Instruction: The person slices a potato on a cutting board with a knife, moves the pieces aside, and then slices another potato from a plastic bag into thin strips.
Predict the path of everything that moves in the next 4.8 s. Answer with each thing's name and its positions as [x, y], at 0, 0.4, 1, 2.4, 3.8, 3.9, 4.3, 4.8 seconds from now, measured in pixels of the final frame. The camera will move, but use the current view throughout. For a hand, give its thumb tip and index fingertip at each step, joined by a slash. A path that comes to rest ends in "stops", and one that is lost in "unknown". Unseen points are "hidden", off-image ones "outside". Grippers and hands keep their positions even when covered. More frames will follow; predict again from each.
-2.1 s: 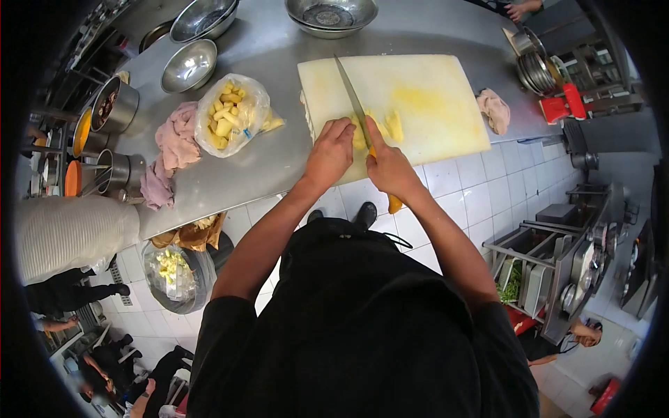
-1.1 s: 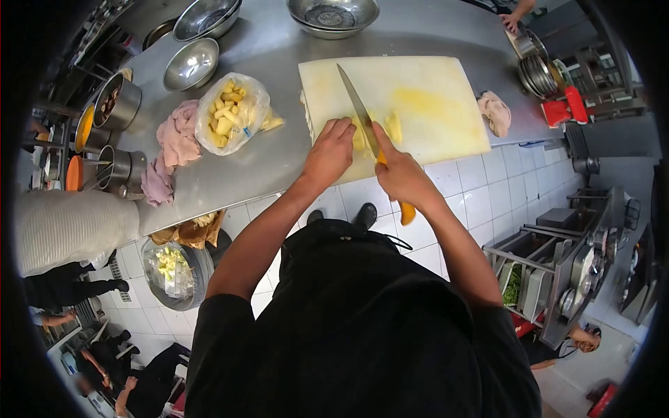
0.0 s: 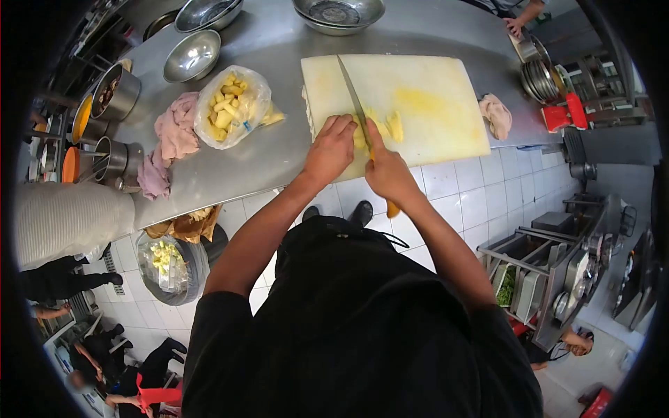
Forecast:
knife with orange handle: [367, 136] [374, 152] [365, 139] [372, 154] [364, 133] [370, 148] [364, 138] [367, 139]
right hand: [374, 161]/[372, 117] [383, 177]/[379, 131] [373, 168]/[372, 124] [380, 179]/[378, 134] [371, 160]/[373, 117] [377, 173]/[376, 129] [371, 165]/[370, 122] [374, 167]/[374, 123]

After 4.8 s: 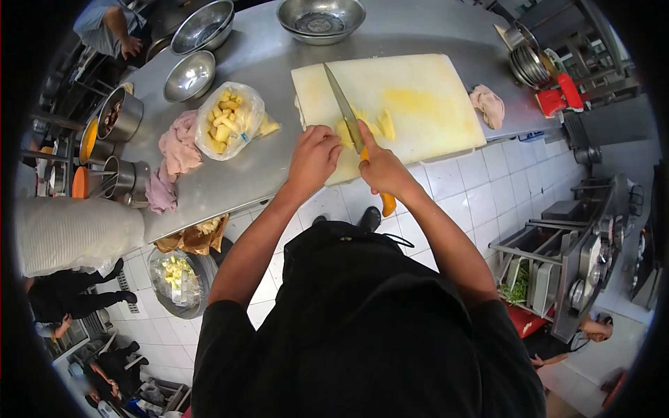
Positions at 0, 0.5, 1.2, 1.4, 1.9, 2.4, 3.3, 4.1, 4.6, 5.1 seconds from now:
knife with orange handle: [358, 139] [359, 140] [362, 146] [359, 144] [358, 139] [359, 154] [352, 145] [350, 130] [346, 127] [348, 134]
sliced potato strips: [349, 133] [352, 132] [375, 129] [375, 129] [353, 131] [358, 127] stops
left hand: [337, 148]/[338, 139] [340, 145]/[338, 141] [371, 110]/[371, 107] [369, 105]/[370, 102] [340, 138]/[341, 130] stops
right hand: [367, 165]/[363, 124] [368, 165]/[366, 123] [370, 169]/[368, 129] [368, 167]/[366, 129] [364, 159]/[363, 120] [360, 178]/[365, 138] [358, 170]/[359, 128] [354, 152]/[356, 114] [351, 152]/[353, 114] [350, 156]/[351, 117]

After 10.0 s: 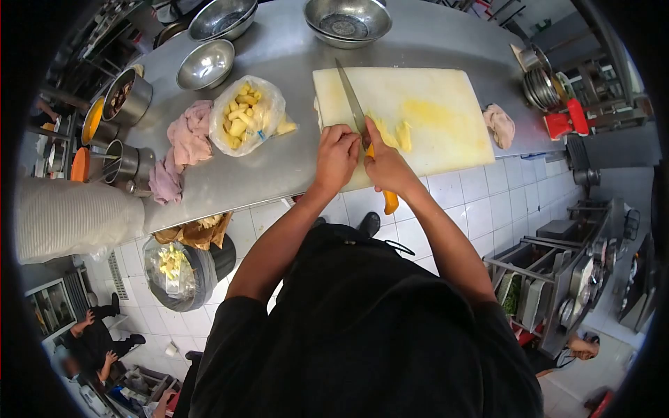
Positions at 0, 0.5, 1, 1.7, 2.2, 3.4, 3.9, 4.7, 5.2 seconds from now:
knife with orange handle: [365, 137] [366, 139] [368, 140] [375, 137] [371, 138] [370, 143] [364, 143] [376, 137] [378, 166]
sliced potato strips: [384, 133] [383, 132] [382, 134] [368, 144] [367, 145] [378, 134] [380, 133] [368, 140] [385, 133]
left hand: [357, 139]/[358, 134] [356, 141]/[357, 135] [355, 144]/[356, 139] [358, 143]/[355, 138] [356, 146]/[357, 143] [351, 147]/[351, 140] [354, 140]/[355, 136] [355, 140]/[356, 134] [321, 166]/[320, 158]
right hand: [370, 160]/[371, 121] [374, 164]/[370, 124] [375, 163]/[372, 122] [385, 159]/[378, 118] [381, 160]/[376, 120] [375, 165]/[376, 126] [366, 168]/[371, 127] [379, 158]/[381, 122] [382, 193]/[388, 155]

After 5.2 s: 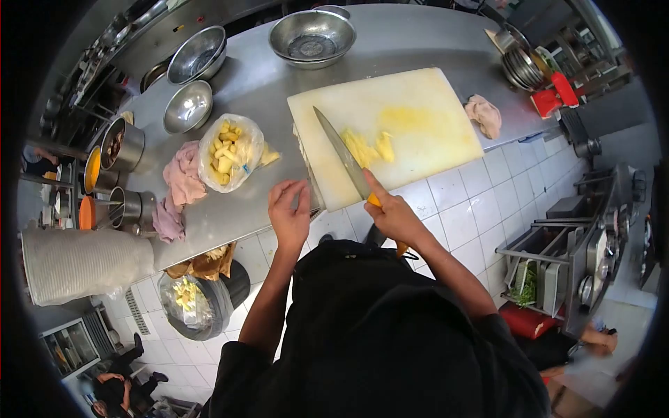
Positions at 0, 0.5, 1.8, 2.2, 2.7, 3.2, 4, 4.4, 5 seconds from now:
knife with orange handle: [360, 182] [405, 160] [432, 139] [428, 134] [417, 120] [388, 145] stops
sliced potato strips: [362, 148] [402, 130] [430, 121] [432, 124] [437, 126] [424, 122] stops
peeled potato chunk: hidden hidden hidden hidden hidden hidden hidden [220, 157] [337, 157]
left hand: [304, 191]/[302, 183] [307, 198]/[304, 192] [427, 146]/[423, 138] [445, 111]/[442, 107] [449, 116]/[452, 113] [315, 135]/[310, 130] [230, 169]/[223, 157] [225, 165]/[216, 150] [346, 164]/[337, 148]
right hand: [368, 208]/[368, 169] [410, 183]/[412, 148] [443, 176]/[454, 163] [438, 163]/[446, 151] [438, 163]/[444, 148] [399, 170]/[396, 158] [386, 165]/[390, 155] stops

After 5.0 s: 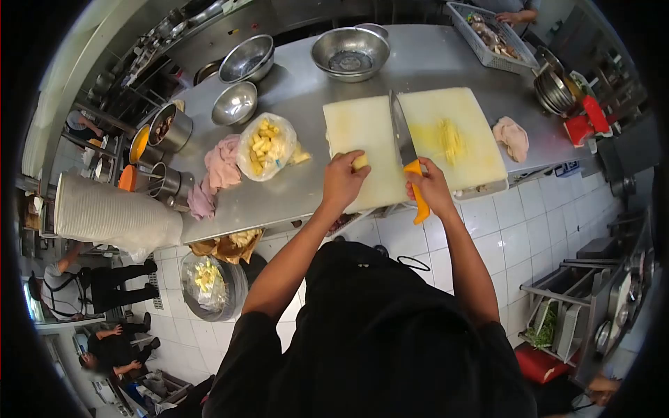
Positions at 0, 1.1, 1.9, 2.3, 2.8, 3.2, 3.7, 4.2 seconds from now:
knife with orange handle: [409, 156] [411, 197] [403, 191] [415, 186] [393, 181] [375, 176] [424, 161] [410, 155]
left hand: [367, 169]/[361, 154] [366, 172]/[362, 155] [371, 166]/[370, 160] [402, 170]/[399, 162] [373, 158]/[370, 161] [292, 198]/[296, 198] [193, 278]/[176, 278] [254, 157]/[226, 145]
right hand: [407, 174]/[409, 163] [415, 217]/[419, 200] [403, 206]/[409, 192] [415, 200]/[415, 189] [398, 203]/[394, 187] [382, 197]/[377, 179] [427, 181]/[428, 167] [416, 186]/[419, 164]

